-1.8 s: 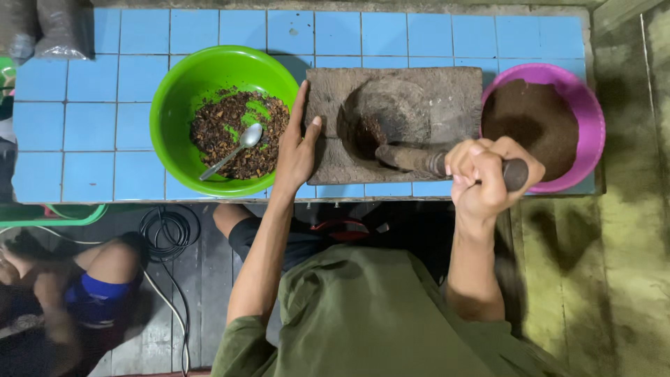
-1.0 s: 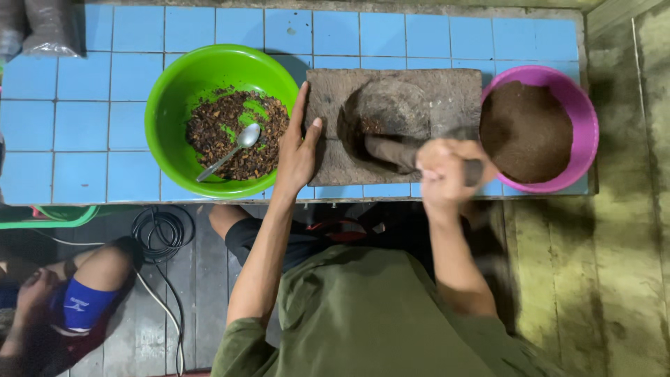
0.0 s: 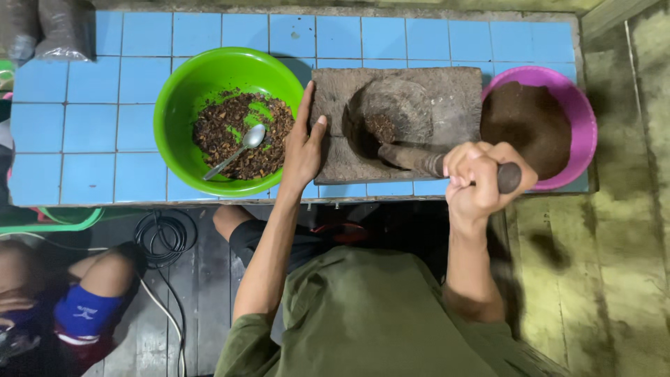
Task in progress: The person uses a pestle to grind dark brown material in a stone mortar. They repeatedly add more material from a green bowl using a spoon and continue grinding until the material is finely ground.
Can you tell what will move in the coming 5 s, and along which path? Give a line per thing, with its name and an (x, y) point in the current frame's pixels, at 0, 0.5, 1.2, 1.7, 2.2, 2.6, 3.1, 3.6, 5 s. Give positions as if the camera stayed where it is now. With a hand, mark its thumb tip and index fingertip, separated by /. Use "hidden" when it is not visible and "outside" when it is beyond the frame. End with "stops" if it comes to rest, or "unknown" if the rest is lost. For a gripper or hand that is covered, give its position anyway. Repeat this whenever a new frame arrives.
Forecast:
wooden pestle: (438, 164) (426, 164) (425, 169) (419, 162) (427, 148) (426, 156) (406, 155) (437, 156) (433, 150)
right hand: (467, 154)/(474, 180) (446, 153)/(452, 182) (443, 162)/(451, 191) (434, 161)/(433, 177) (450, 134)/(456, 157) (443, 142)/(447, 160) (420, 147)/(425, 175) (470, 139)/(475, 163) (466, 131)/(470, 155)

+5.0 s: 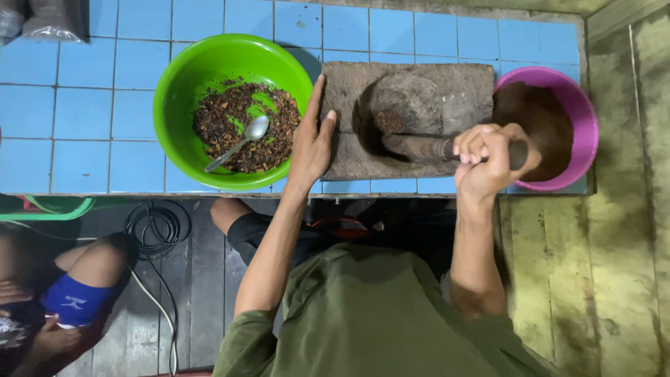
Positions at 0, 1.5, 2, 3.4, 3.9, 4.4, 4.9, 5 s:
wooden pestle: (447, 149) (434, 169) (444, 158) (455, 155) (456, 161) (439, 168) (447, 159) (454, 159)
right hand: (482, 130)/(485, 155) (468, 167)/(477, 193) (474, 150)/(473, 170) (488, 145)/(491, 172) (496, 147)/(502, 174) (466, 161)/(472, 189) (473, 147)/(476, 171) (487, 143)/(493, 171)

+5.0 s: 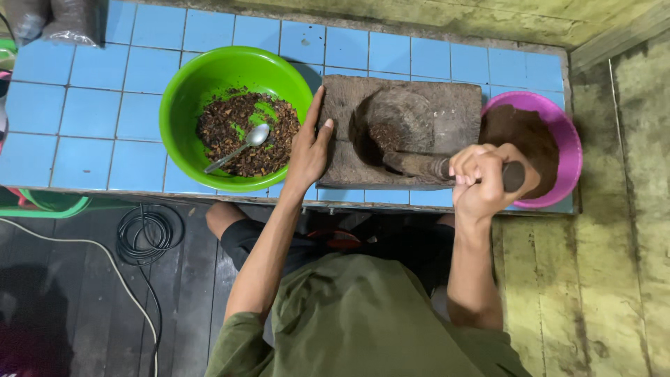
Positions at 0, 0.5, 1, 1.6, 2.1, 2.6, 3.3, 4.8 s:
wooden pestle: (442, 168) (443, 166) (439, 161) (429, 160) (456, 164) (450, 158) (433, 145) (425, 153)
right hand: (472, 153)/(477, 179) (473, 155)/(476, 178) (469, 145)/(474, 169) (456, 151)/(456, 172) (490, 152)/(496, 175) (484, 149)/(484, 171) (458, 133)/(460, 155) (449, 143)/(452, 164)

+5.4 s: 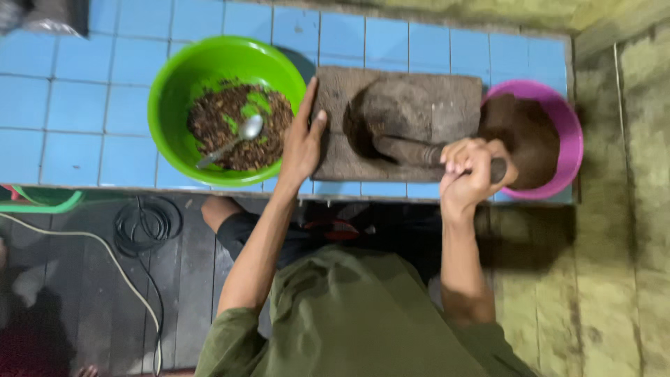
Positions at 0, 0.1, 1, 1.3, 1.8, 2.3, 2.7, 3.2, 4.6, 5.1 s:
right hand: (467, 147)/(469, 168) (483, 148)/(484, 170) (468, 140)/(468, 164) (495, 140)/(491, 163) (476, 129)/(477, 151) (477, 153)/(478, 174) (461, 131)/(461, 156) (450, 152)/(453, 174) (466, 130)/(472, 159) (480, 145)/(482, 168)

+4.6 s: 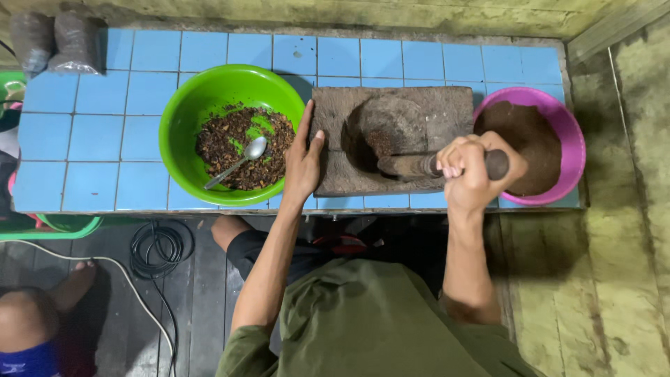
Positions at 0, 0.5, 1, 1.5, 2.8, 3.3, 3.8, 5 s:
wooden pestle: (432, 165) (440, 169) (442, 162) (436, 175) (430, 161) (430, 161) (437, 167) (448, 154)
right hand: (455, 141)/(463, 168) (471, 155)/(475, 176) (476, 145)/(476, 169) (468, 163)/(473, 188) (460, 146)/(459, 169) (472, 156)/(468, 177) (463, 150)/(465, 172) (479, 121)/(481, 146)

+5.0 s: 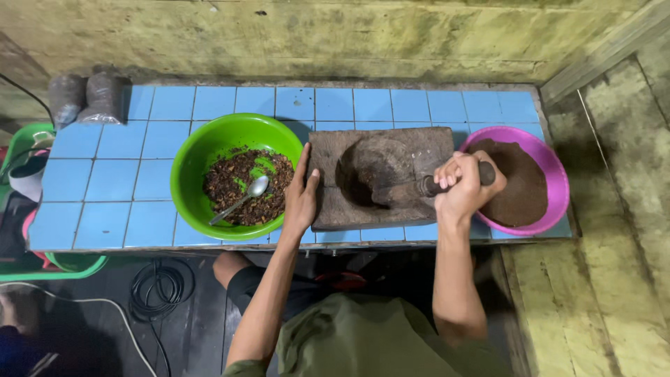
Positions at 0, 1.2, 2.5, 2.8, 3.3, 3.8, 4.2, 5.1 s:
wooden pestle: (430, 185) (409, 196) (407, 190) (399, 179) (416, 201) (412, 206) (418, 201) (409, 195)
right hand: (455, 155)/(458, 177) (422, 185)/(428, 205) (427, 174)/(431, 192) (419, 166)/(424, 185) (437, 187)/(445, 211) (442, 198)/(447, 219) (440, 186)/(445, 205) (430, 185)/(434, 204)

